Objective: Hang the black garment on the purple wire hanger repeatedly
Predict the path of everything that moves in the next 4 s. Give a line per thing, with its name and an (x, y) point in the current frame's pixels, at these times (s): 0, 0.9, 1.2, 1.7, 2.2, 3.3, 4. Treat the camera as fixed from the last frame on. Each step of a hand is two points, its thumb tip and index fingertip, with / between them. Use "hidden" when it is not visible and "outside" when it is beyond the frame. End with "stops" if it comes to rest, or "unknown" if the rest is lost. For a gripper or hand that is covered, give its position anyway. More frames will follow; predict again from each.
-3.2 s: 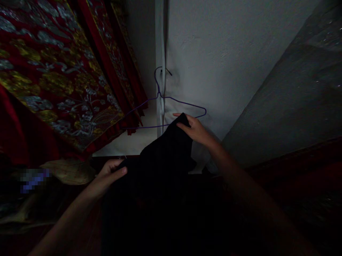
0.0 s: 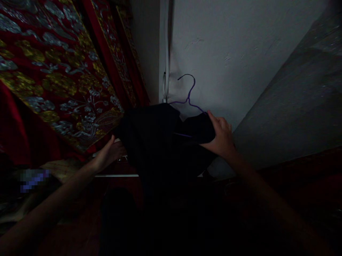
black garment: (163, 160) (151, 160) (152, 160) (160, 158) (163, 154) (164, 151) (170, 196)
purple wire hanger: (187, 119) (168, 112) stops
left hand: (117, 135)/(133, 143) (144, 183)/(140, 181) (150, 195)/(142, 186) (157, 177)/(149, 167) (164, 173)/(166, 174) (118, 147)/(121, 149) (170, 167)/(172, 165)
right hand: (196, 139)/(207, 111) (161, 155)/(161, 171) (163, 162)/(162, 166) (167, 171)/(168, 179) (174, 116)/(175, 122) (175, 162)/(175, 171) (171, 170)/(169, 168)

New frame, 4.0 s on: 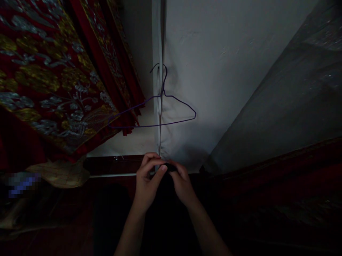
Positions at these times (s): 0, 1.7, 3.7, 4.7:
black garment: (165, 196) (165, 172) (168, 155) (146, 178)
purple wire hanger: (160, 109) (160, 109) (162, 107) (127, 154)
right hand: (166, 168)/(164, 167) (182, 130)/(188, 138) unknown

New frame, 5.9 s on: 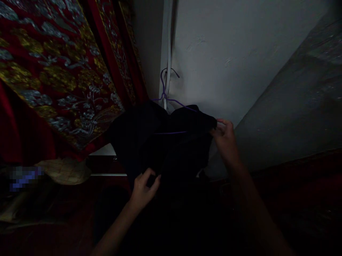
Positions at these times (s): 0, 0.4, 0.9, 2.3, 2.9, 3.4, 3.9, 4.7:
black garment: (166, 156) (160, 152) (160, 155) (152, 151) (167, 202) (180, 199) (159, 173) (160, 167)
left hand: (158, 175)/(156, 175) (163, 183)/(152, 171) (161, 185)/(159, 178) (99, 119)/(102, 121) (159, 166)/(160, 167) (163, 198)/(169, 186) (138, 171)/(135, 173) (127, 121)/(132, 119)

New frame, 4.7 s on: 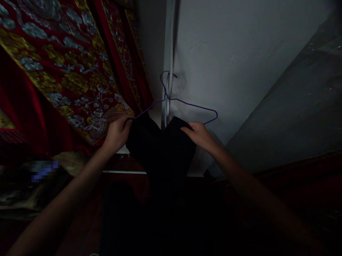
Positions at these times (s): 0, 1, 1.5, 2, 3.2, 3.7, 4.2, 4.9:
black garment: (163, 164) (172, 161) (178, 160) (175, 158) (171, 186) (160, 179) (164, 151) (163, 158)
purple wire hanger: (168, 114) (168, 111) (168, 108) (168, 107) (167, 156) (169, 151) (198, 113) (177, 111)
left hand: (132, 120)/(137, 119) (141, 109)/(141, 102) (139, 114)/(139, 114) (132, 110)/(134, 114) (178, 143)/(187, 139) (176, 146)/(186, 143) (121, 130)/(140, 138) (142, 171)/(139, 169)

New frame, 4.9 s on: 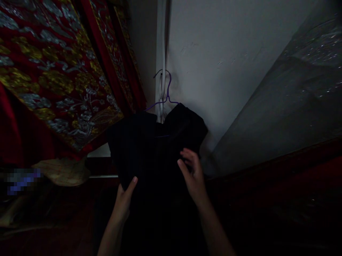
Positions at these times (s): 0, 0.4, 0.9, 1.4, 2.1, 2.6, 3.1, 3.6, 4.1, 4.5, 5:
black garment: (158, 160) (152, 162) (154, 164) (158, 161) (162, 158) (164, 157) (162, 155) (166, 160) (156, 163) (156, 188) (169, 206)
left hand: (136, 175)/(133, 173) (147, 189)/(143, 182) (151, 195)/(145, 186) (156, 190)/(153, 181) (162, 184)/(161, 186) (159, 143)/(158, 130) (162, 130)/(161, 133) (139, 115)/(140, 118) (102, 154)/(105, 152) (130, 161)/(132, 161) (174, 178)/(179, 181)
right hand: (180, 160)/(183, 151) (162, 170)/(160, 178) (164, 178)/(164, 184) (163, 185)/(163, 194) (174, 121)/(173, 125) (172, 130)/(169, 138) (166, 131)/(166, 138) (161, 146)/(162, 151) (170, 173)/(173, 182) (168, 175)/(169, 183) (168, 153)/(161, 160)

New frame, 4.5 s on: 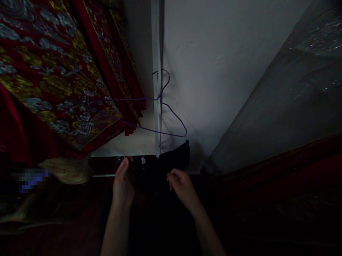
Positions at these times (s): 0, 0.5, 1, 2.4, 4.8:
black garment: (155, 185) (165, 202) (163, 201) (162, 173) (181, 159)
purple wire hanger: (156, 114) (156, 114) (156, 114) (170, 118) (168, 95)
left hand: (129, 159)/(132, 160) (170, 175)/(176, 178) (146, 162)/(162, 156) (126, 121)/(136, 111) (142, 94)/(145, 80)
right hand: (168, 173)/(168, 181) (166, 151)/(159, 158) (164, 173)/(159, 167) (186, 147)/(182, 148) unknown

